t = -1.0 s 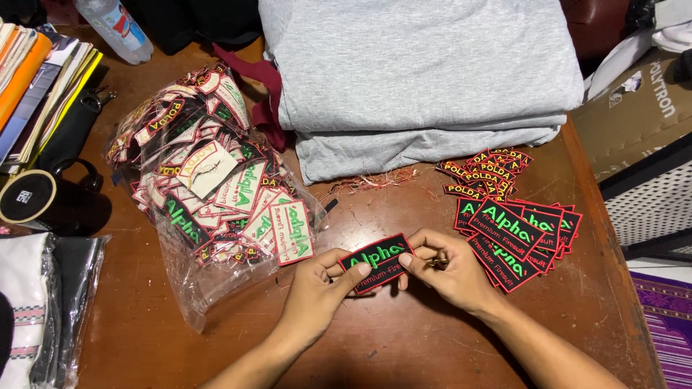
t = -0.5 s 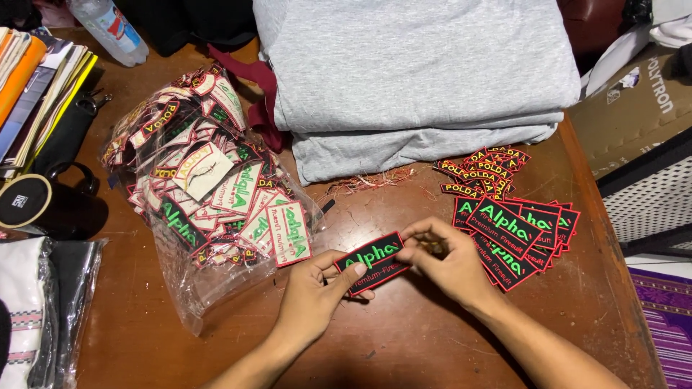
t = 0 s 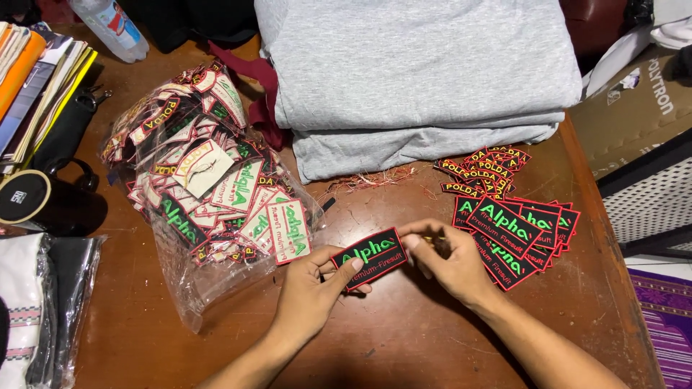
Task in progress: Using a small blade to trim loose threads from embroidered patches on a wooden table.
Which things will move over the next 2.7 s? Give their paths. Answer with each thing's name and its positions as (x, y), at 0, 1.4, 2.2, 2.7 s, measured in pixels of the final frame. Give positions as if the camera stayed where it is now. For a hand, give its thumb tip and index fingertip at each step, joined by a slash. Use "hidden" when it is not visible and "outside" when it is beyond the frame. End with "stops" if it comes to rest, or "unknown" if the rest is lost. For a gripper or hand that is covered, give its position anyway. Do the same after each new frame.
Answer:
black Alpha embroidered patch: (370, 259) (382, 254) (374, 240) (373, 237)
small yellow thread snips: (438, 244) (434, 239) (396, 243) (401, 242)
left hand: (360, 262)/(362, 260) (347, 254)/(359, 255) (346, 254)/(350, 252) (349, 256)/(354, 247)
right hand: (407, 240)/(397, 236) (403, 241)/(410, 247) (388, 264)/(378, 239) (389, 260)/(380, 237)

